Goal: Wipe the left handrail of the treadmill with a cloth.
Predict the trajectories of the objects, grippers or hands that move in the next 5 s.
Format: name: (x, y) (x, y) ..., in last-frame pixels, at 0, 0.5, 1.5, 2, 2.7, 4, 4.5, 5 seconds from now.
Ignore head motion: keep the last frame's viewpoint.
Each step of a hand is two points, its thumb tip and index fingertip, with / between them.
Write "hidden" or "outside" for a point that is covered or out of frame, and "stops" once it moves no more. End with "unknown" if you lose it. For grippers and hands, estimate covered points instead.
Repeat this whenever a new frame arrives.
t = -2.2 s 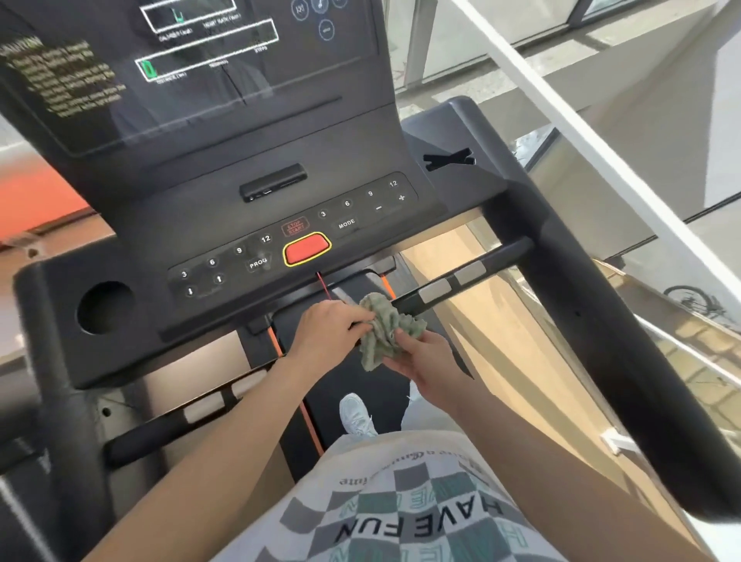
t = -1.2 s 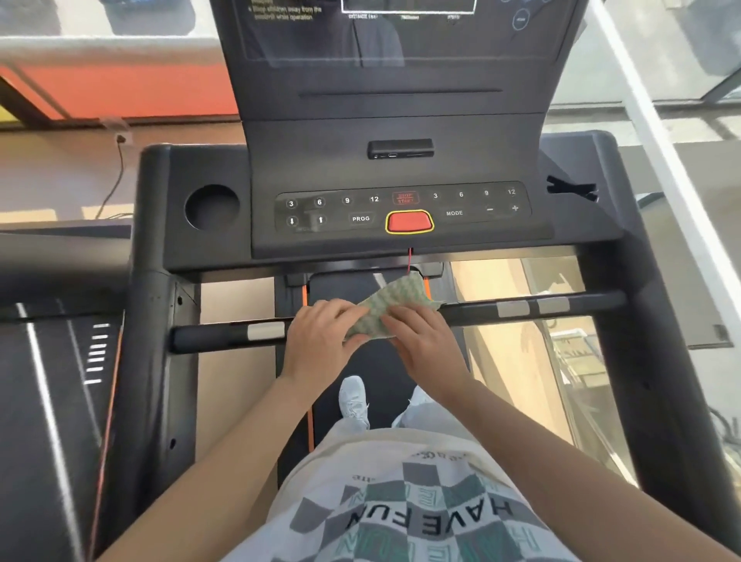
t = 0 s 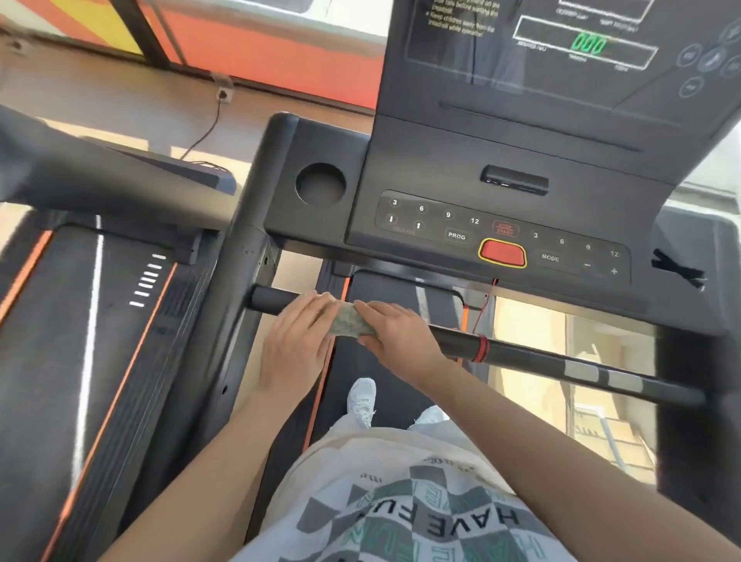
green cloth: (350, 320) (308, 312) (354, 323) (438, 342) (349, 323) (202, 339) (223, 299) (255, 224)
left hand: (323, 328)/(330, 301) (303, 325)/(308, 321) (331, 313)/(342, 310) (444, 344)/(452, 342) (322, 316)/(325, 313) (157, 368)/(141, 373) (233, 342)/(183, 313) (263, 254)/(219, 220)
right hand: (362, 341)/(360, 306) (337, 321)/(319, 302) (369, 329)/(344, 305) (464, 355)/(441, 328) (369, 329)/(346, 304) (228, 288)/(205, 275) (229, 327)/(210, 305) (257, 237)/(242, 205)

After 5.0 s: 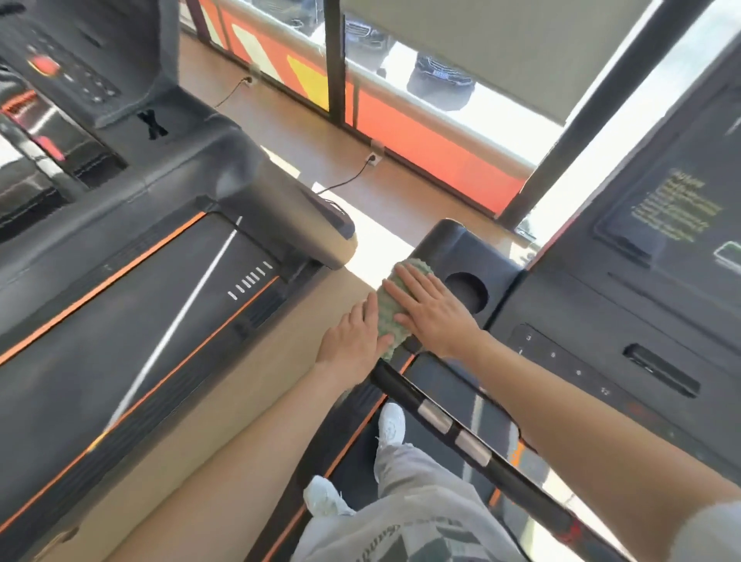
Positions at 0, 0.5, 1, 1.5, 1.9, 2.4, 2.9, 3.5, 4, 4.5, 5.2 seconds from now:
green cloth: (396, 304) (455, 252) (470, 280) (453, 285) (456, 308) (475, 287) (451, 314) (449, 249) (376, 315) (409, 283) (356, 346)
left hand: (392, 332)/(370, 288) (452, 269)/(447, 234) (453, 305)/(463, 278) (402, 321)/(395, 279) (405, 315)/(398, 277) (404, 313)/(395, 277) (404, 315)/(395, 278) (381, 334)/(372, 297) (341, 359)/(337, 345) (403, 300)/(385, 277) (350, 379)/(330, 341)
right hand: (395, 315)/(391, 282) (466, 266)/(479, 236) (479, 316)/(486, 282) (425, 307)/(442, 274) (444, 338)/(446, 302) (449, 307)/(451, 277) (429, 353)/(424, 319) (431, 270)/(430, 243) (378, 354)/(349, 310) (415, 289)/(398, 260) (379, 357)/(352, 314)

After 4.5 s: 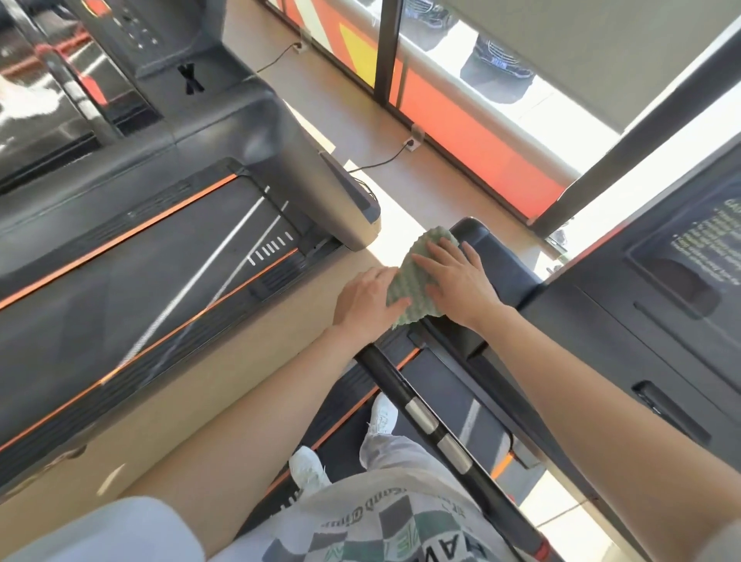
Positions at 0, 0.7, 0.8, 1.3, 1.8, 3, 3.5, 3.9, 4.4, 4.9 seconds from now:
green cloth: (419, 278) (355, 332) (345, 341) (264, 415) (236, 431) (180, 486) outside outside outside (190, 477)
left hand: (410, 294)/(396, 268) (343, 364)/(330, 323) (332, 379)/(316, 338) (249, 461)/(229, 416) (221, 470)/(203, 434) (182, 513)/(154, 479) outside outside/(75, 560) outside/(63, 546) (174, 498)/(167, 452)
right hand: (425, 285)/(413, 253) (376, 347)/(357, 299) (374, 348)/(349, 307) (297, 425)/(274, 374) (258, 450)/(247, 397) (202, 494)/(189, 452) outside/(87, 536) outside outside/(97, 519) (202, 479)/(208, 429)

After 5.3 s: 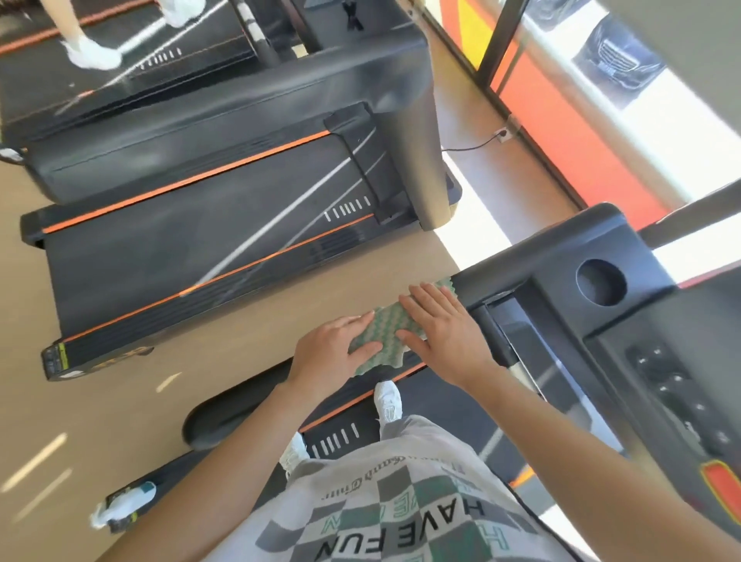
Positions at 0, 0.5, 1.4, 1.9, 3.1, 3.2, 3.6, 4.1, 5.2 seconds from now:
green cloth: (390, 331) (490, 280) (461, 241) (467, 267) (320, 342) (306, 350) (239, 385) (175, 433) (345, 350)
left hand: (380, 338)/(374, 305) (478, 278)/(471, 259) (446, 260)/(447, 255) (454, 267)/(459, 265) (312, 349)/(318, 336) (297, 358)/(303, 345) (234, 396)/(238, 380) (187, 443)/(183, 428) (339, 383)/(327, 348)
right hand: (400, 328)/(407, 299) (497, 266)/(502, 246) (487, 235)/(488, 242) (473, 258)/(483, 259) (335, 334)/(325, 338) (320, 344)/(310, 346) (252, 382)/(243, 378) (174, 426)/(171, 424) (362, 370)/(354, 341)

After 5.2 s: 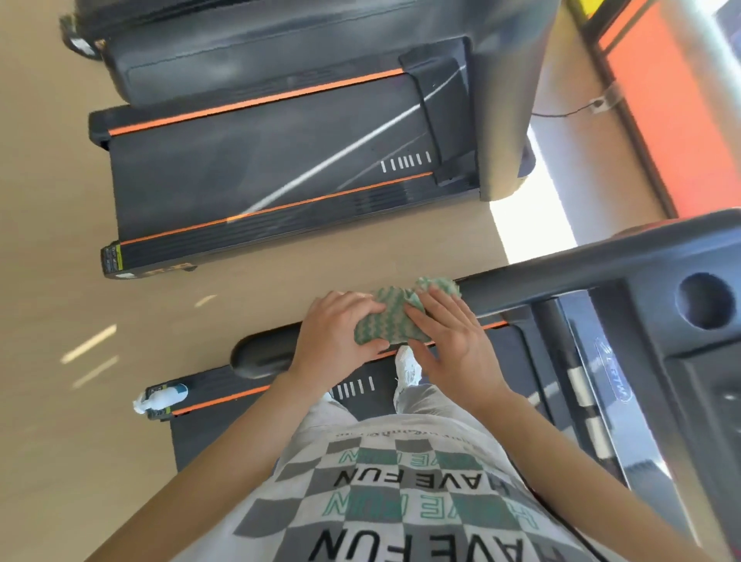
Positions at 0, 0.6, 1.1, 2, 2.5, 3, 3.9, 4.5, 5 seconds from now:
green cloth: (399, 314) (489, 303) (531, 293) (427, 318) (320, 345) (244, 382) (243, 389) (262, 378) (313, 369)
left hand: (388, 346)/(381, 308) (469, 319)/(480, 290) (507, 311)/(535, 295) (402, 341)/(425, 322) (301, 368)/(309, 351) (227, 387)/(230, 383) (245, 391)/(248, 381) (235, 362)/(243, 341) (250, 359)/(241, 346)
right hand: (414, 338)/(411, 307) (475, 340)/(503, 303) (515, 308)/(516, 296) (429, 333)/(434, 322) (324, 360)/(330, 347) (251, 386)/(250, 381) (235, 387)/(232, 380) (301, 361)/(259, 355) (355, 355)/(317, 347)

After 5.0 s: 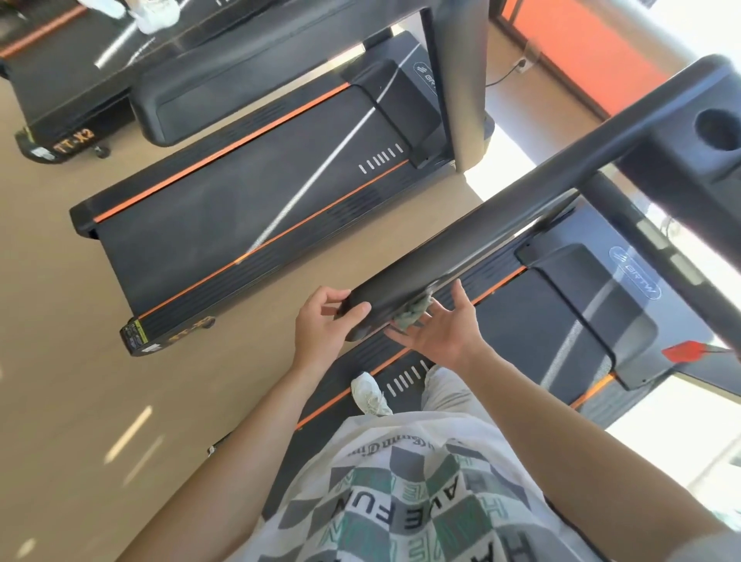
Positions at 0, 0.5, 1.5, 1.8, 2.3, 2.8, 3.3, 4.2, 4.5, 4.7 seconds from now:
green cloth: (411, 311) (400, 320) (486, 261) (508, 246) (515, 243) (568, 174) (475, 222) (418, 257) (440, 244) (405, 266)
left hand: (365, 305)/(351, 298) (365, 304)/(352, 297) (480, 250)/(436, 231) (480, 251)/(436, 233) (483, 249)/(437, 232) (480, 251)/(438, 234) (468, 258)/(435, 229) (401, 290)/(376, 277) (382, 312)/(361, 288) (363, 324)/(352, 302)
right hand: (448, 280)/(406, 293) (437, 290)/(392, 310) (509, 236)/(475, 253) (539, 229)/(506, 237) (529, 232)/(508, 239) (567, 208)/(560, 180) (498, 250)/(483, 236) (440, 276)/(430, 271) (461, 265)/(451, 253) (426, 286)/(413, 275)

